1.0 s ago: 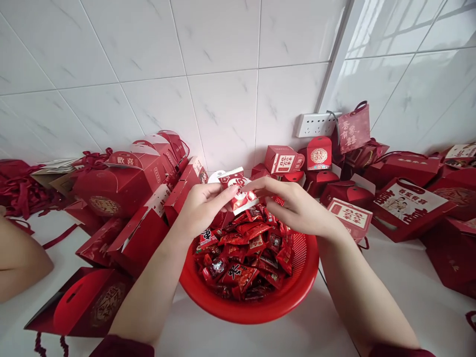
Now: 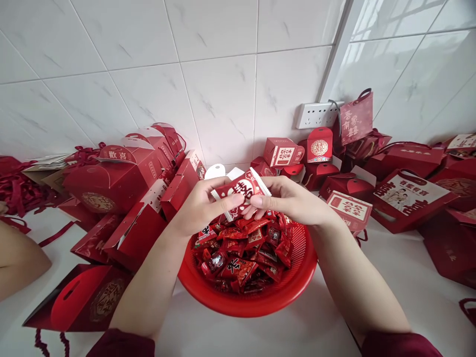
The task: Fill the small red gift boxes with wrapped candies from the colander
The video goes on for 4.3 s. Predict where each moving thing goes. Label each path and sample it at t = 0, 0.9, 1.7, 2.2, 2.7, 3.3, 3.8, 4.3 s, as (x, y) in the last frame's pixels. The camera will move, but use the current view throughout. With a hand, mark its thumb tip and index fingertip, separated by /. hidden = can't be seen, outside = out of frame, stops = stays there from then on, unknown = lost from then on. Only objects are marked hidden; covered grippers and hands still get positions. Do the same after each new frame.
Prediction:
small red gift box with rounded flaps: (223, 180) (225, 181) (221, 197) (222, 198) (225, 209) (224, 215) (223, 216) (210, 182)
red and white candy packet: (242, 192) (243, 198) (259, 184) (260, 177) (233, 179) (230, 220) (230, 223) hidden
left hand: (243, 196)/(242, 195) (246, 209)/(244, 210) (226, 181)/(226, 187) (209, 192)/(216, 184) (211, 200)/(218, 177) (212, 213)/(228, 195) (213, 215)/(227, 194) (195, 183)/(197, 169)
right hand: (253, 200)/(241, 202) (246, 211)/(247, 208) (268, 191)/(269, 178) (272, 181)/(263, 169) (249, 181)/(236, 172) (227, 203)/(228, 210) (231, 213)/(226, 216) (248, 169)/(234, 176)

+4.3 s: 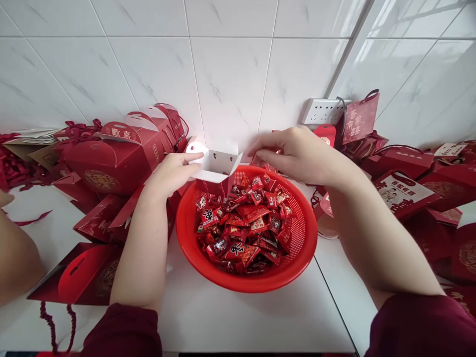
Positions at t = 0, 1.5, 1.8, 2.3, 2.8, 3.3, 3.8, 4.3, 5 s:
small red gift box with rounded flaps: (217, 169) (203, 145) (215, 171) (249, 213) (248, 212) (243, 200) (245, 203) (245, 207) (247, 212)
red and white candy packet: hidden (205, 153) (214, 177) (246, 216) (243, 211) (241, 206) hidden hidden hidden
small red candy with gold lettering: hidden hidden (264, 235) (256, 204) hidden hidden hidden hidden hidden
left hand: (202, 168)/(204, 154) (177, 142)/(178, 129) (192, 166)/(197, 146) (234, 202)/(252, 183) (232, 205)/(251, 184) (213, 193)/(235, 174) (238, 191)/(244, 168) (235, 196)/(235, 156) (252, 218)/(242, 187)
right hand: (263, 155)/(247, 162) (238, 200)/(230, 196) (260, 255)/(259, 248) (258, 191)/(259, 198) (244, 204)/(239, 212) (295, 167)/(280, 166) (287, 211)/(263, 181) (262, 205)/(261, 215) (259, 204)/(256, 197)

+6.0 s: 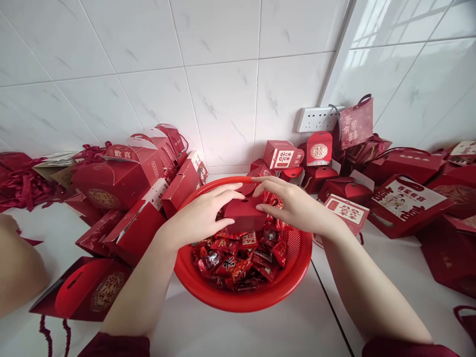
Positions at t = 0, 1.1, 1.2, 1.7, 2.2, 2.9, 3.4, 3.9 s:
small red gift box with rounded flaps: (244, 211) (240, 206) (240, 206) (238, 206) (237, 203) (240, 210) (241, 199) (237, 205)
left hand: (232, 219)/(245, 197) (233, 210)/(239, 200) (233, 210)/(237, 201) (233, 210)/(236, 205) (232, 221)/(237, 177) (236, 226)/(239, 186) (229, 203)/(236, 175) (241, 224)/(221, 183)
right hand: (261, 205)/(256, 200) (252, 211)/(247, 203) (250, 210)/(246, 201) (251, 211)/(245, 207) (241, 221)/(240, 205) (251, 211)/(242, 208) (250, 213)/(251, 175) (249, 217)/(242, 195)

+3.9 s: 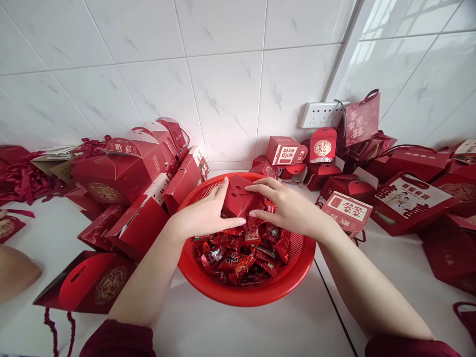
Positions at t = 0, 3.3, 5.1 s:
small red gift box with rounded flaps: (240, 200) (29, 272) (42, 252)
left hand: (244, 219)/(224, 178) (41, 279)/(44, 248) (253, 256)/(258, 228)
right hand: (252, 212)/(246, 190) (284, 200)/(278, 192) (261, 162)/(262, 164)

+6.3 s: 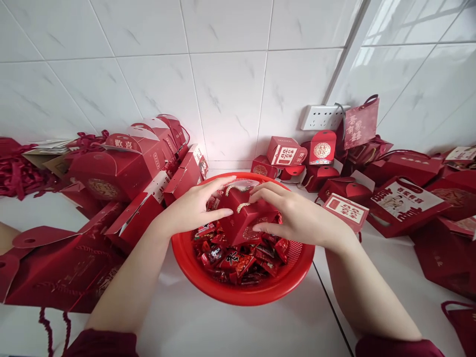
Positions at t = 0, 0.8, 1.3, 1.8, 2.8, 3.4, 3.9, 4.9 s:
small red gift box with gold rope handle: (241, 215) (226, 202) (233, 197) (234, 202) (230, 210) (229, 195) (238, 197) (251, 214)
left hand: (232, 209)/(237, 179) (209, 181)/(206, 203) (218, 186)/(198, 203) (218, 187)/(195, 198) (220, 190)/(215, 193) (209, 181)/(193, 199) (216, 188)/(201, 205) (251, 235)/(246, 214)
right hand: (258, 225)/(251, 206) (267, 219)/(255, 225) (261, 213)/(243, 209) (258, 218)/(246, 220) (255, 221)/(255, 232) (257, 208)/(246, 203) (260, 199)/(243, 179) (261, 187)/(260, 190)

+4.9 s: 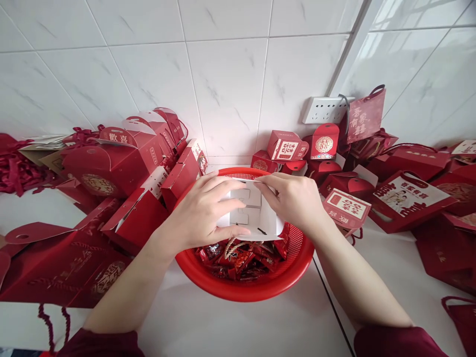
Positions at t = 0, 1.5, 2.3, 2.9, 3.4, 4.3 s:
small red gift box with gold rope handle: (249, 210) (252, 215) (221, 189) (223, 182) (226, 193) (215, 156)
left hand: (249, 232)/(244, 210) (248, 232)/(256, 229) (211, 179)/(211, 183) (208, 187)/(213, 186) (208, 193)/(219, 184) (202, 169)/(202, 156)
right hand: (260, 182)/(259, 185) (259, 186)/(266, 193) (269, 175)/(266, 171) (259, 207)/(258, 210) (254, 236)/(255, 235) (256, 215)/(253, 221)

